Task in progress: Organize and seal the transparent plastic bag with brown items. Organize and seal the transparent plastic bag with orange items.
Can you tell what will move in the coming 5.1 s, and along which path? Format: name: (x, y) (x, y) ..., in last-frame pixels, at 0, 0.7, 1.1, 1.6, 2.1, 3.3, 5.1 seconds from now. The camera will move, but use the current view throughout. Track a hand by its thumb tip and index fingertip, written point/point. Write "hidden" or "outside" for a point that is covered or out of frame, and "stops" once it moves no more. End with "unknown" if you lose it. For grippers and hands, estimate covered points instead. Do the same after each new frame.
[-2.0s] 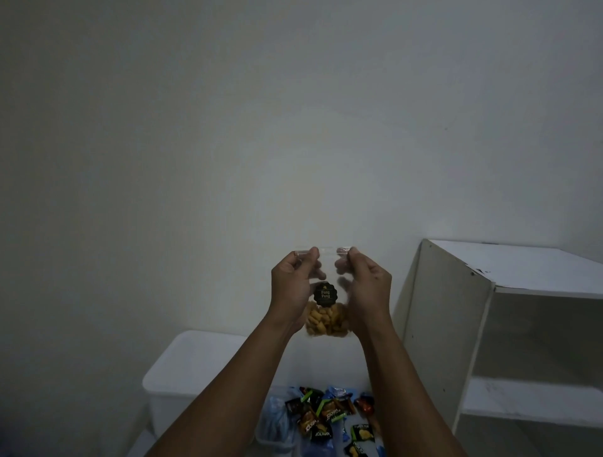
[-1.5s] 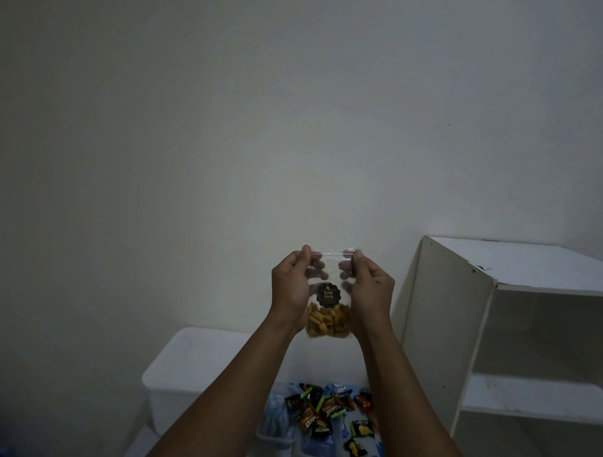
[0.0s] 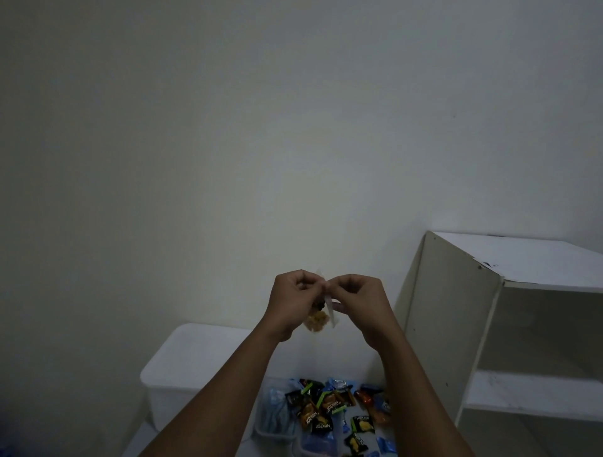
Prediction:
clear bag of brown snacks: (318, 309) (320, 308) (325, 308) (325, 309) (328, 309) outside outside
left hand: (323, 281)/(325, 283) (317, 281)/(317, 272) (325, 278)/(323, 276) (321, 279)/(325, 280) (322, 277)/(328, 283) outside/(322, 450) (361, 439)/(354, 429)
right hand: (328, 283)/(323, 289) (324, 303)/(315, 283) (325, 292)/(318, 276) (329, 288)/(320, 280) (332, 283)/(324, 289) outside (373, 439)/(380, 439)

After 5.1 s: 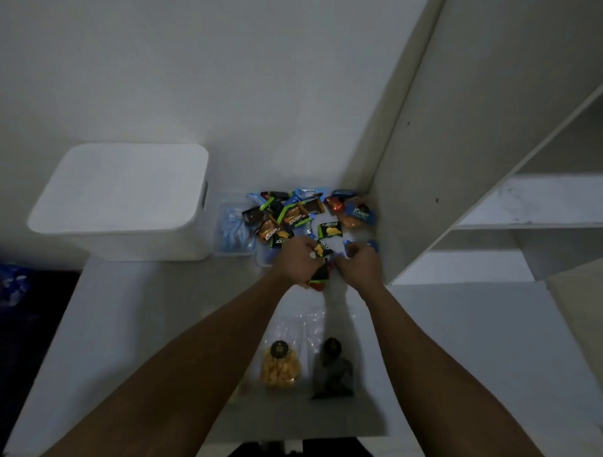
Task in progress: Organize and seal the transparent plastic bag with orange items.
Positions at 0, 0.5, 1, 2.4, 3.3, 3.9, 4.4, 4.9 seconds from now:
clear bag of orange snacks: (353, 215) (353, 215) (358, 216) (286, 86) outside outside outside outside
left hand: (321, 258)/(315, 247) (349, 201)/(349, 205) (359, 193)/(357, 196) outside unknown
right hand: (335, 254)/(344, 250) (362, 219)/(357, 220) (360, 217)/(356, 215) outside unknown

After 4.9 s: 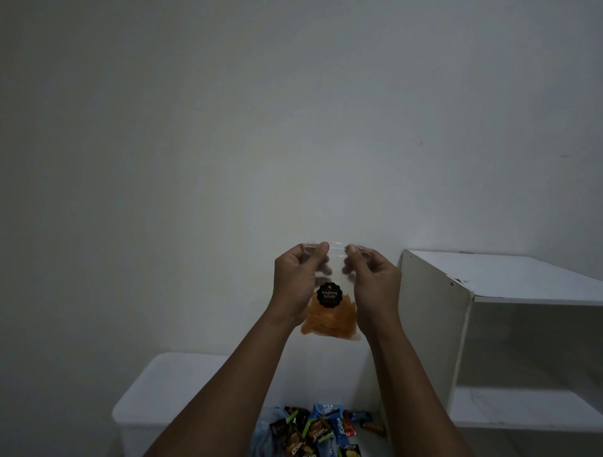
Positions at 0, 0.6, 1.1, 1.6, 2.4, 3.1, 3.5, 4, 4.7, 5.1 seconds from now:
clear bag of orange snacks: (330, 302) (322, 301) (315, 301) (314, 301) (317, 300) (323, 337) stops
left hand: (326, 245)/(329, 252) (313, 241)/(322, 250) (313, 247)/(320, 255) (311, 248)/(318, 256) (313, 245)/(317, 252) (310, 288)/(300, 295) (334, 302)/(338, 305) (346, 315)/(341, 313) (333, 325)/(338, 308) (331, 318)/(336, 301)
right hand: (350, 246)/(344, 251) (336, 250)/(330, 259) (329, 250)/(322, 258) (331, 249)/(326, 254) (353, 247)/(336, 247) (345, 295)/(339, 292) (345, 301)/(335, 307) (341, 300)/(335, 308) (343, 307)/(338, 308) (336, 323)/(331, 304)

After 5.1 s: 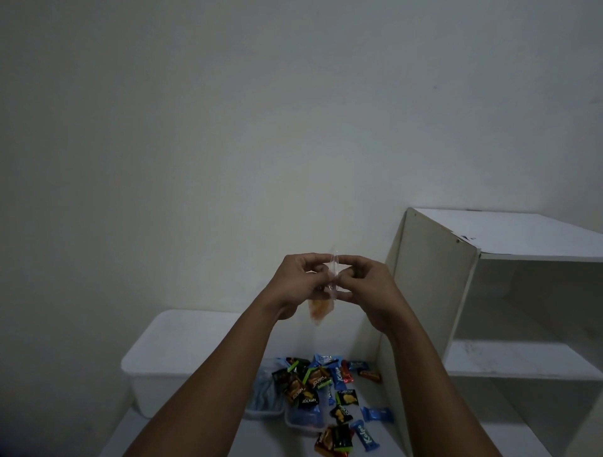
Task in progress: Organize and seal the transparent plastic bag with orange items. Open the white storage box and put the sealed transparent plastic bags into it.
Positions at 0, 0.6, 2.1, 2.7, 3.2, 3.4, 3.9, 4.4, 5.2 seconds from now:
clear bag of orange snacks: (323, 297) (317, 294) outside outside stops
white storage box lid: (191, 342) (191, 342) (191, 342) (191, 342) (191, 342) (191, 342) (197, 343) (195, 326) (198, 333)
left hand: (330, 276)/(336, 259) (318, 255)/(321, 258) outside outside (304, 414)/(297, 404) (255, 377)/(245, 357) (206, 369)/(210, 357) (198, 342)/(200, 332) (162, 354)/(139, 340)
right hand: (336, 281)/(331, 262) (330, 280)/(321, 258) outside outside (331, 405)/(332, 385) (280, 385)/(282, 368) (220, 386)/(241, 360) (222, 386)/(239, 361) (221, 349)/(236, 333)

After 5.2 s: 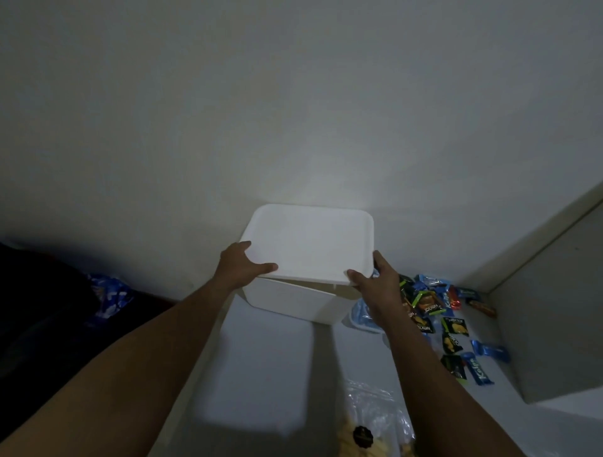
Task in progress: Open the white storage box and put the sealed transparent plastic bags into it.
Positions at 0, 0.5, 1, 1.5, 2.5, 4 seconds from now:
clear bag of brown snacks: (408, 447) (408, 447) (408, 447) (408, 447) (408, 447) (470, 321)
clear bag of pale yellow snacks: (365, 438) (365, 438) (365, 438) (365, 438) (365, 438) (412, 325)
white storage box lid: (307, 242) (295, 222) (245, 342) (264, 400) stops
left hand: (277, 265)/(246, 242) (263, 264)/(228, 234) (209, 398)/(166, 358) (225, 447)/(191, 397) (319, 417)/(302, 378) (435, 337)/(421, 298)
right hand: (347, 273)/(360, 255) (335, 277)/(367, 240) (288, 414)/(312, 367) outside/(324, 434) (375, 429)/(381, 413) (470, 337)/(486, 310)

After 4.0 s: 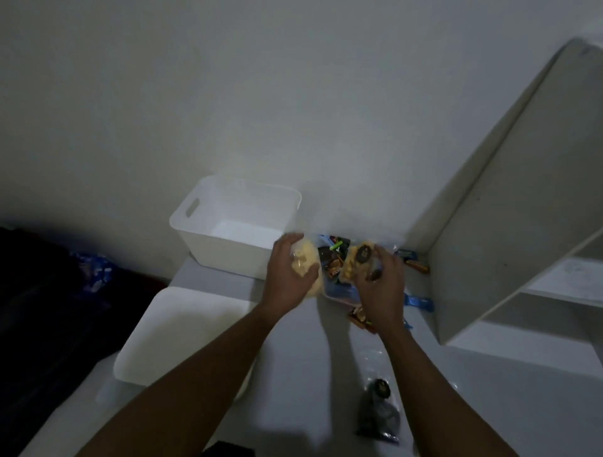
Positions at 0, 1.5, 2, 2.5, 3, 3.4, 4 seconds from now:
clear bag of brown snacks: (361, 259) (268, 224) (274, 224) (278, 234) stops
clear bag of pale yellow snacks: (305, 262) (270, 217) (270, 228) stops
left hand: (317, 268)/(304, 234) (267, 229)/(265, 215) (268, 239)/(278, 224) (290, 218)/(292, 204) (385, 346)/(380, 326) (415, 433)/(393, 375) (395, 416)/(390, 372)
right hand: (355, 270)/(372, 248) (274, 220)/(275, 227) (284, 204)/(284, 214) (316, 218)/(322, 219) (418, 358)/(419, 349) (427, 445)/(445, 407) (434, 440)/(446, 404)

